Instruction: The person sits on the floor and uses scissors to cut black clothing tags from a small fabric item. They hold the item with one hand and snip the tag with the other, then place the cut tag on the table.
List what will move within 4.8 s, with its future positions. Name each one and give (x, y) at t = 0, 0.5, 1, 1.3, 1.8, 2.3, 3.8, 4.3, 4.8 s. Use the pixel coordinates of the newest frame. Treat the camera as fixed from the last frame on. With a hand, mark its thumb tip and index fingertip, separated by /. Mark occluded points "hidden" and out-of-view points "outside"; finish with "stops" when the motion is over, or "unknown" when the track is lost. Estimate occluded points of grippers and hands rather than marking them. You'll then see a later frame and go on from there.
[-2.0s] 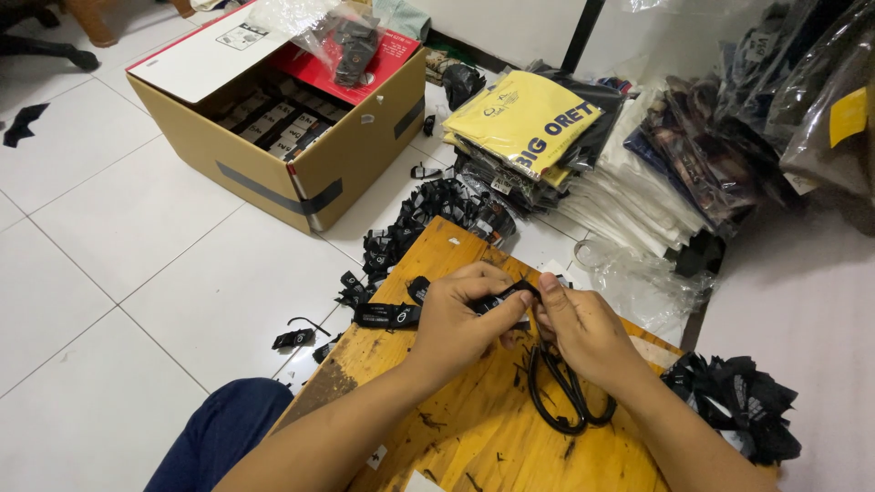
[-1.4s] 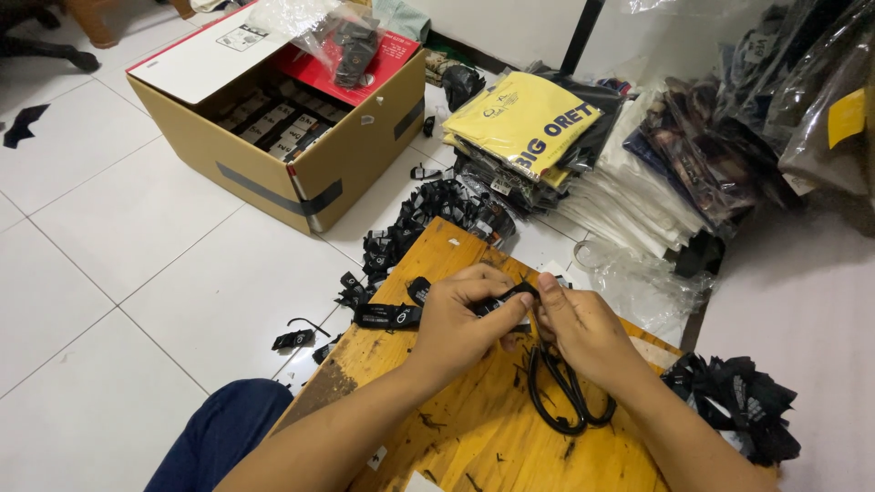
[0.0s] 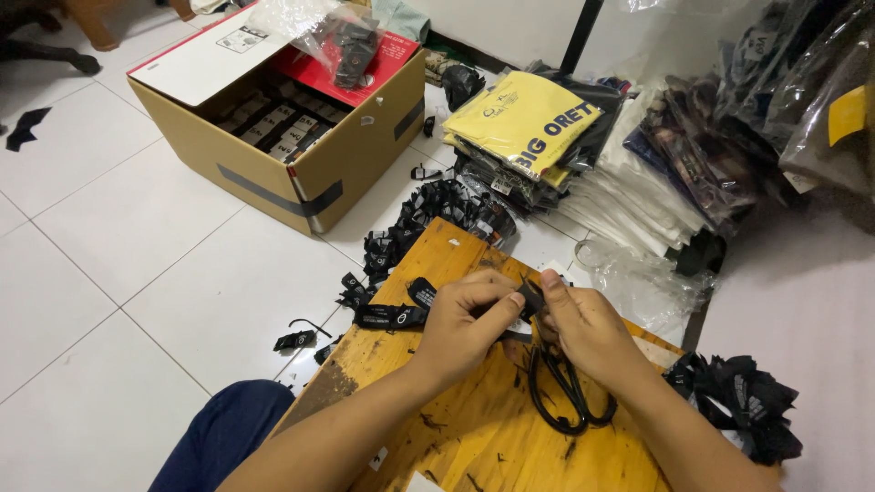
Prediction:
black fabric tag with white label: (521, 303) (512, 304) (518, 310) (521, 301) (506, 293) (506, 303) (503, 300) stops
small black thread snips: hidden (588, 287) (609, 275) (592, 283) (594, 282) (572, 281) hidden hidden hidden
right hand: (550, 274)/(557, 348) (536, 289)/(536, 273) (570, 264)/(555, 271) (548, 280)/(537, 276) (554, 280)/(548, 279) (571, 282)/(539, 305) (554, 272)/(553, 347) stops

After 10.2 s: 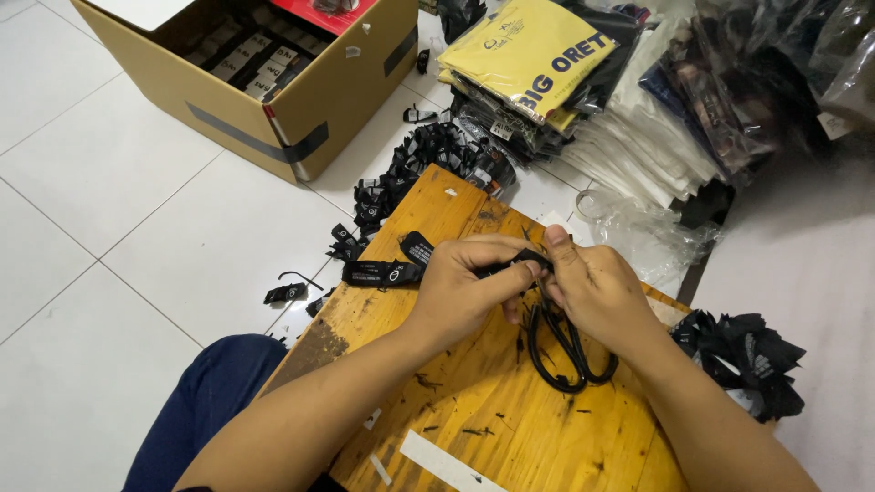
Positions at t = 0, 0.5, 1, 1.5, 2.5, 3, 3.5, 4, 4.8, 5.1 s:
black fabric tag with white label: (515, 262) (516, 264) (516, 263) (501, 263) (522, 257) (531, 269) (523, 258) (511, 276) (420, 401) (408, 403)
small black thread snips: hidden hidden hidden (590, 249) (593, 253) (584, 254) (600, 264) (587, 293) (520, 365) (490, 375)
left hand: (535, 273)/(544, 267) (538, 273)/(544, 272) (538, 273)/(543, 272) (495, 222)/(538, 255) (521, 260)/(504, 196) (531, 262)/(517, 231) (523, 249)/(516, 240) (510, 261)/(507, 251) (419, 387)/(410, 388) (408, 386)/(406, 392)
right hand: (558, 226)/(561, 316) (556, 226)/(562, 314) (558, 225)/(562, 316) (555, 241)/(538, 215) (528, 254)/(554, 246) (548, 244)/(543, 240) (550, 256)/(556, 238) (549, 271)/(546, 268) (498, 364)/(491, 356) (457, 378)/(453, 378)

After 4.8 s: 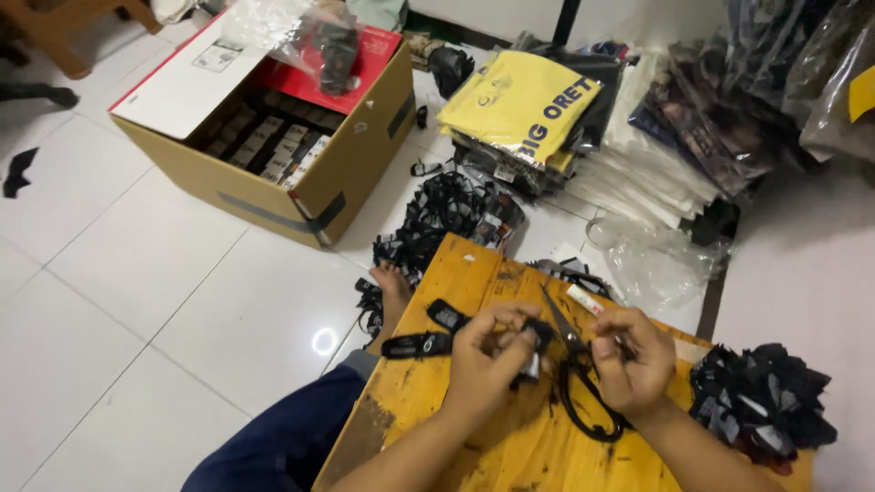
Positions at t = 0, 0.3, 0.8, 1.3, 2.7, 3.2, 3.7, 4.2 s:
black fabric tag with white label: (532, 348) (522, 347) (506, 383) (517, 380) (501, 369) (502, 357) stops
small black thread snips: (622, 344) (590, 348) (570, 348) (572, 360) (546, 378) (544, 372) (548, 373) (550, 375)
left hand: (532, 338)/(526, 336) (524, 333)/(523, 337) (504, 368)/(504, 372) (518, 371)/(511, 381) (511, 354)/(516, 366) (509, 345)/(517, 362) (513, 349)/(518, 362) (515, 351)/(521, 363)
right hand: (602, 338)/(595, 333) (559, 344)/(555, 344) (545, 360)/(538, 349) (534, 377)/(533, 363) (552, 362)/(548, 406) (546, 358)/(551, 404) (544, 355)/(559, 405) (546, 359)/(565, 403)

